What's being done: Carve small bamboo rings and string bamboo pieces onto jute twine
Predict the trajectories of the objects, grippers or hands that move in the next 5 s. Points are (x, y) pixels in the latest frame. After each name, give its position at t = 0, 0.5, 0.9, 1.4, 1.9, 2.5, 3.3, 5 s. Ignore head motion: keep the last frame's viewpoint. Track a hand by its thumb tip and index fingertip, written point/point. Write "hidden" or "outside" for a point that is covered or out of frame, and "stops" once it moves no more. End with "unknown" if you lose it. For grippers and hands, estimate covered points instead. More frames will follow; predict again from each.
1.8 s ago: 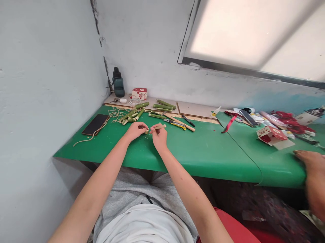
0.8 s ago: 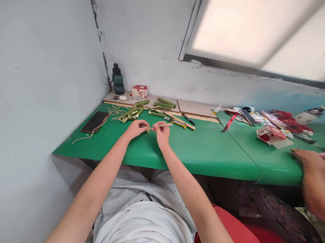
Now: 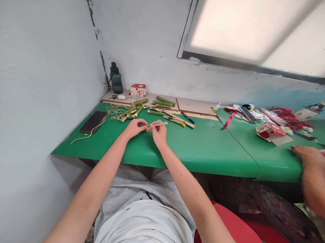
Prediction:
small bamboo ring: (148, 129) (148, 129) (147, 129) (148, 129) (148, 129) (148, 128) (148, 128) (128, 101)
wooden-handled carving knife with narrow blade: (158, 125) (158, 125) (159, 125) (158, 125) (162, 124) (163, 124) (160, 124) (171, 130)
left hand: (148, 127)/(147, 127) (148, 127)/(148, 127) (148, 127)/(148, 126) (148, 127)/(147, 126) (149, 127)/(148, 126) (143, 125)/(144, 125) (143, 125)/(144, 126) (131, 101)/(129, 99)
right hand: (151, 124)/(152, 125) (151, 124)/(152, 125) (151, 124)/(152, 125) (151, 124)/(152, 126) (156, 122)/(156, 124) (157, 122)/(158, 124) (153, 123)/(154, 125) (105, 178)/(103, 176)

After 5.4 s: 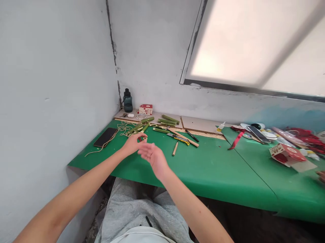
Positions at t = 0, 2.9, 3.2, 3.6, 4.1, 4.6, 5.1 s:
small bamboo ring: (145, 139) (147, 142) (147, 142) (147, 142) (148, 141) (149, 139) (152, 139)
wooden-handled carving knife with narrow blade: (175, 148) (175, 148) (175, 148) (175, 148) (167, 141) (166, 132) (165, 134)
left hand: (146, 140)/(147, 138) (122, 135)/(114, 120) (146, 128)/(144, 112) (146, 131)/(148, 124) (150, 142)/(147, 142) (150, 140)/(151, 138) (149, 141)/(153, 137)
right hand: (151, 142)/(141, 144) (103, 204)/(103, 186) unknown

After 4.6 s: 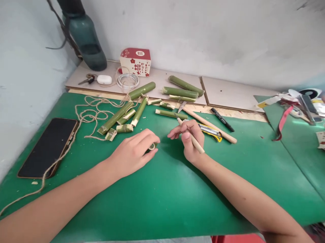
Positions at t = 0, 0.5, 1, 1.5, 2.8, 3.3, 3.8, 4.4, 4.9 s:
wooden-handled carving knife with narrow blade: (192, 136) (191, 140) (196, 141) (191, 150) (193, 145) (193, 145) (184, 141) (185, 142) (181, 141)
left hand: (153, 147)/(157, 144) (151, 146)/(159, 139) (154, 144)/(156, 135) (155, 146)/(157, 139) (154, 147)/(150, 149) (155, 147)/(157, 149) (154, 151)/(156, 143) (155, 151)/(158, 137) (155, 152)/(157, 137)
right hand: (184, 134)/(180, 132) (176, 137)/(169, 134) (180, 134)/(175, 140) (172, 145)/(171, 148) (176, 137)/(172, 144) (175, 136)/(172, 143) (171, 143)/(167, 143) (169, 140)/(168, 145) (166, 141)/(166, 145)

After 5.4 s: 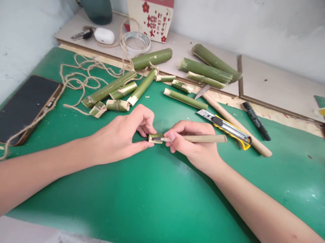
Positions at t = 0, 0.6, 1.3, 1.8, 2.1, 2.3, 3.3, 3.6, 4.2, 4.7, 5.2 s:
wooden-handled carving knife with narrow blade: (192, 138) (196, 139) (196, 137) (205, 132) (206, 133) (204, 134) (193, 138) (193, 136) (193, 138) (195, 137) (192, 139)
left hand: (149, 142)/(148, 128) (149, 143)/(150, 130) (149, 144)/(156, 133) (149, 139)/(155, 132) (148, 137)/(154, 130) (148, 137)/(154, 129) (149, 140)/(157, 128) (148, 140)/(157, 128) (148, 140)/(160, 125) stops
right hand: (165, 133)/(167, 140) (168, 133)/(169, 140) (169, 132)/(170, 139) (186, 120)/(189, 118) (193, 123)/(183, 123) (187, 121)/(184, 119) (167, 130)/(166, 136) (165, 131)/(167, 140) (164, 130)/(169, 142) (168, 129)/(172, 142) (164, 132)/(167, 143)

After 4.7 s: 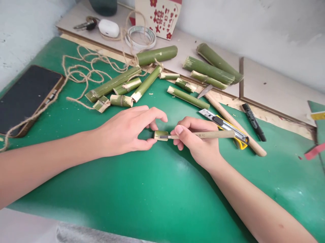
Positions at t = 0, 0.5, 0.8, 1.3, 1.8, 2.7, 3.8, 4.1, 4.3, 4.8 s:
right hand: (173, 126)/(176, 139) (169, 129)/(171, 140) (169, 130)/(171, 140) (172, 125)/(173, 136) (176, 122)/(178, 135) (176, 123)/(176, 134) (177, 122)/(177, 133) (174, 126)/(174, 133) (173, 126)/(175, 134) (177, 122)/(180, 134)

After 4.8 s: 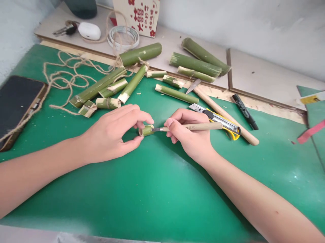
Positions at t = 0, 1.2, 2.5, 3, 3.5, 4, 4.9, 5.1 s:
small bamboo ring: (147, 130) (148, 130) (146, 134) (139, 115) (128, 107) (143, 120) (120, 116) (126, 112)
wooden-handled carving knife with narrow blade: (189, 127) (198, 124) (181, 124) (143, 109) (143, 109) (143, 109) (136, 133) (170, 126)
left hand: (141, 133)/(152, 126) (145, 132)/(151, 130) (146, 139)/(148, 133) (139, 117)/(144, 105) (136, 113)/(138, 104) (144, 124)/(147, 119) (122, 121)/(128, 107) (129, 120)/(134, 101)
right hand: (164, 119)/(169, 130) (178, 114)/(169, 114) (167, 119)/(161, 112) (165, 122)/(156, 98) (209, 116)/(205, 111) (196, 122)/(194, 111) (149, 130)/(139, 128) (166, 127)/(161, 121)

